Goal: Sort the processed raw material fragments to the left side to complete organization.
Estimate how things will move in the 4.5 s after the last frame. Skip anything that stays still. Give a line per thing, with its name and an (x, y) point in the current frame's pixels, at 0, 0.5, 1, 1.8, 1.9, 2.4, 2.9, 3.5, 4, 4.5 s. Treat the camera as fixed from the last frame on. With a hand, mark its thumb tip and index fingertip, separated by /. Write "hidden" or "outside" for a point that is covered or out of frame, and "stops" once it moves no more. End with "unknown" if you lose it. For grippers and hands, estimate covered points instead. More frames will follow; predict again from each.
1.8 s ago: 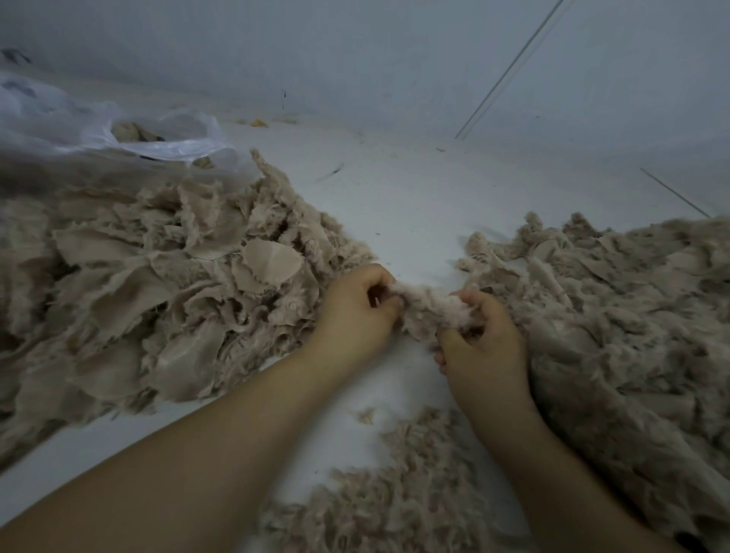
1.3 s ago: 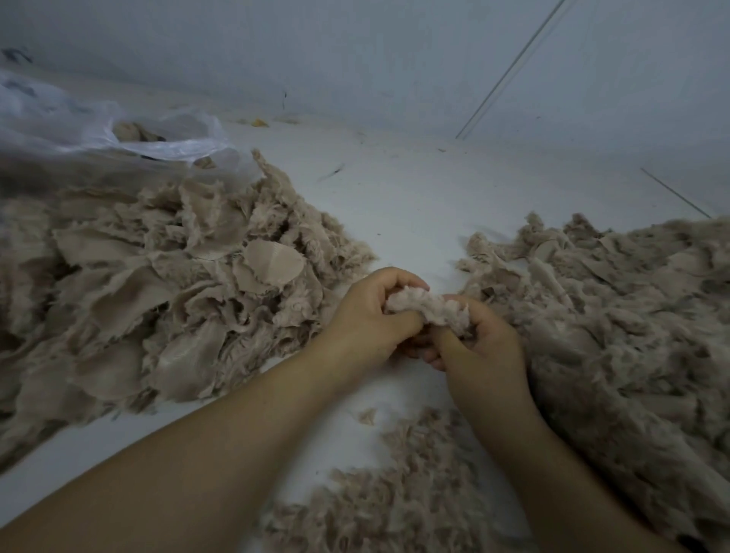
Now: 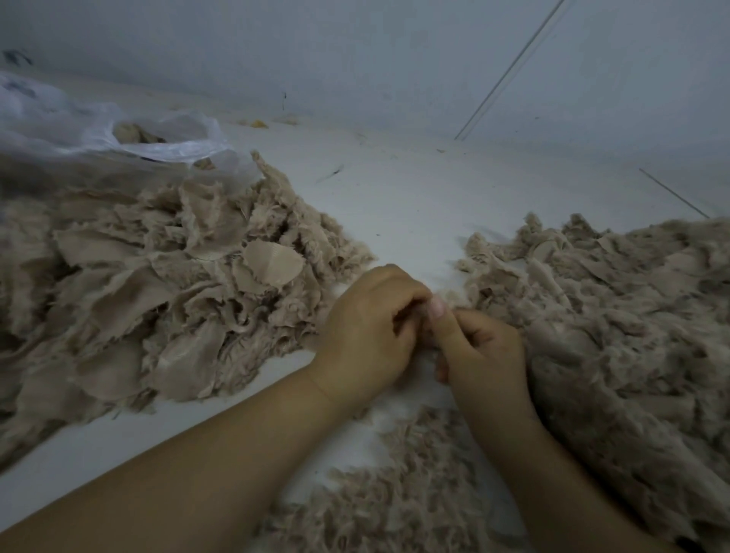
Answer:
beige frayed fabric piece: (429, 319) (441, 304) (452, 298) (441, 300) (430, 306) (427, 310) (428, 317) hidden hidden hidden
beige frayed fabric piece: hidden hidden (413, 347) (413, 347) (413, 347) hidden hidden (424, 344) (439, 335) (425, 320)
left hand: (412, 303)/(424, 302) (419, 298)/(420, 299) (399, 276)/(403, 307) (421, 300)/(402, 334) (414, 293)/(402, 333) (419, 299)/(413, 338) (424, 305)/(412, 342) (411, 318)/(409, 267) (432, 328)/(438, 326) (421, 303)/(429, 307)
right hand: (434, 299)/(422, 344) (456, 302)/(434, 318) (451, 304)/(436, 325) (451, 298)/(434, 339) (464, 293)/(440, 329) (429, 297)/(427, 337) (451, 293)/(429, 329) (463, 302)/(444, 323) (473, 299)/(454, 312) (446, 300)/(422, 291)

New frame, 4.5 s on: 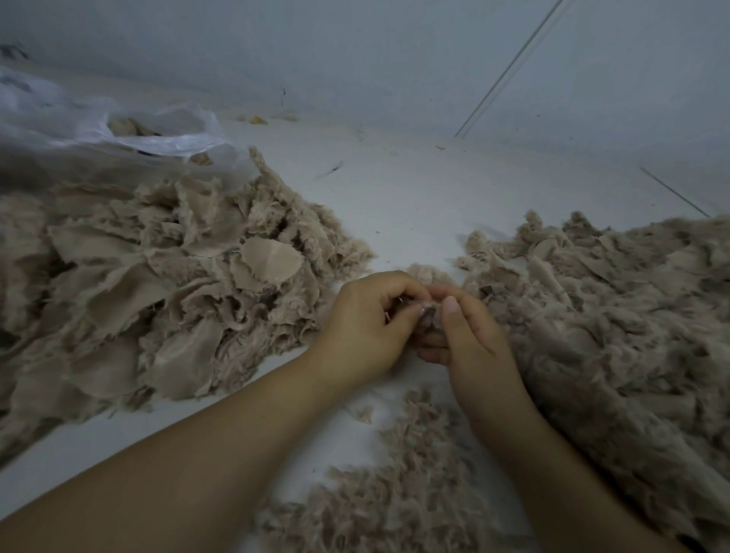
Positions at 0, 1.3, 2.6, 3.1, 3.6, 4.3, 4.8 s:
beige frayed fabric piece: (424, 318) (424, 305) (406, 328) (432, 338) (446, 318) (421, 314) hidden
left hand: (421, 301)/(428, 305) (411, 289)/(410, 302) (399, 281)/(399, 291) (436, 326)/(395, 337) (400, 395)/(400, 403) (430, 319)/(407, 348) (419, 324)/(442, 273)
right hand: (446, 298)/(422, 288) (434, 304)/(434, 293) (424, 310)/(414, 342) (446, 302)/(428, 341) (465, 296)/(439, 337) (441, 297)/(418, 327) (463, 298)/(437, 331)

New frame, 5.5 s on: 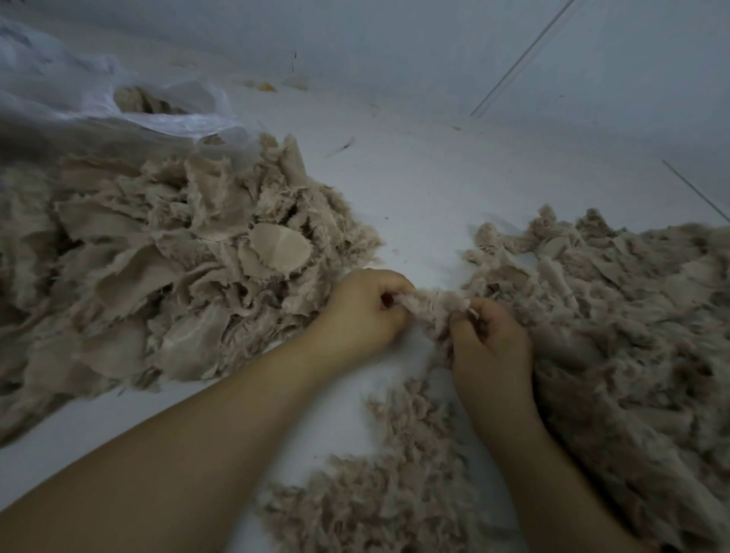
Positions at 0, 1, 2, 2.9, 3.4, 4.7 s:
beige frayed fabric piece: (433, 310) (415, 315) (438, 301) (424, 343) (290, 150) hidden
left hand: (400, 305)/(407, 315) (405, 278)/(407, 305) (414, 338)/(393, 344) (429, 323)/(411, 339) (419, 313)/(434, 274) (422, 301)/(411, 300)
right hand: (457, 310)/(450, 333) (426, 307)/(428, 338) (450, 297)/(439, 331) (436, 303)/(448, 353) (453, 301)/(431, 323) (431, 302)/(424, 318)

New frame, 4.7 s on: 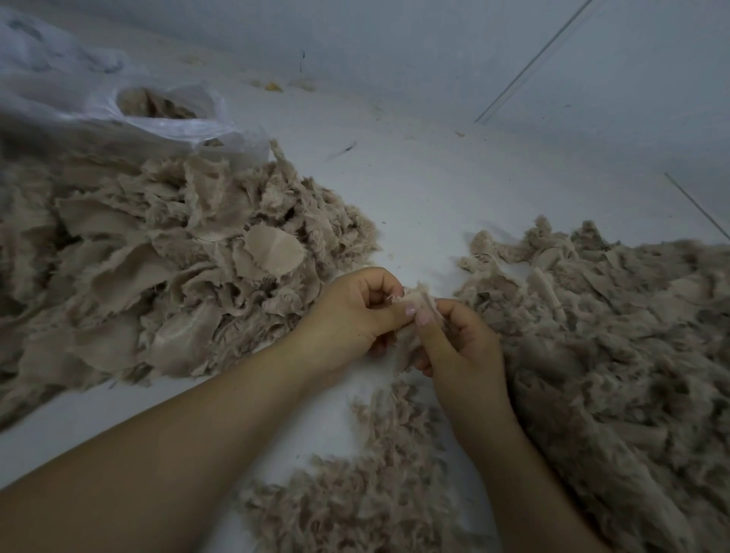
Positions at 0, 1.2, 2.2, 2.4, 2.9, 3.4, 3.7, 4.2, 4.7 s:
beige frayed fabric piece: (414, 319) (406, 332) (430, 322) (446, 314) (412, 273) hidden hidden hidden hidden
beige frayed fabric piece: hidden hidden hidden (425, 346) (425, 346) (440, 346) (418, 337) (418, 321) (438, 319)
left hand: (411, 307)/(400, 306) (422, 284)/(416, 294) (436, 345)/(419, 347) (407, 385)/(411, 385) (398, 266)/(399, 285) (426, 340)/(442, 339) (405, 305)/(415, 306) (408, 301)/(419, 298) (411, 322)/(409, 321)
right hand: (420, 309)/(412, 324) (420, 312)/(409, 343) (452, 300)/(458, 352) (459, 299)/(454, 349) (461, 299)/(430, 309) (472, 304)/(455, 304) (437, 323)/(448, 284) (428, 312)/(434, 287) (448, 307)/(452, 292)

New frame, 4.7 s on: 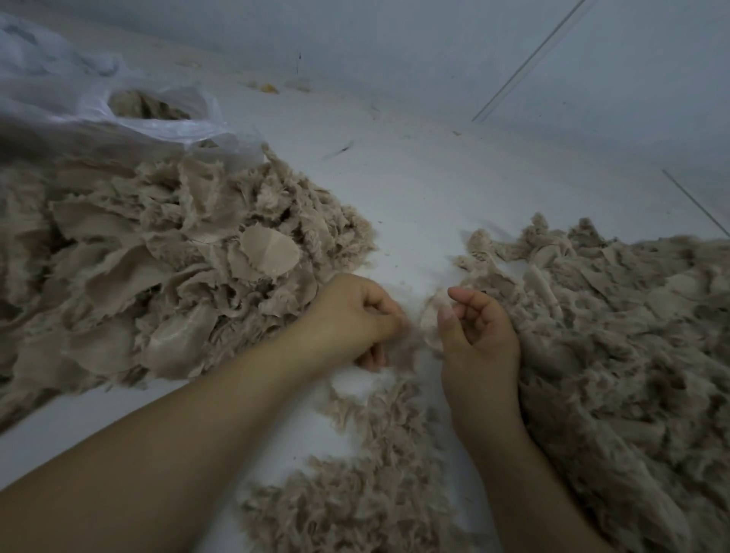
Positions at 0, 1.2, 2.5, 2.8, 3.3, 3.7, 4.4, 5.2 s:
beige frayed fabric piece: (435, 318) (402, 318) (333, 177) stops
beige frayed fabric piece: hidden hidden (492, 285) (497, 293) (461, 304) (449, 314) (413, 314) (447, 313)
left hand: (408, 321)/(406, 320) (388, 275)/(388, 276) (469, 279)/(490, 239) (484, 284)/(485, 291) (450, 292)/(454, 304) (428, 301)/(439, 313) (400, 298)/(412, 306) (440, 345)/(421, 339)
right hand: (445, 305)/(449, 291) (417, 313)/(426, 292) (488, 303)/(464, 308) (490, 299)/(503, 269) (471, 299)/(438, 303) (477, 299)/(478, 278) (422, 308)/(417, 299) (434, 306)/(449, 315)

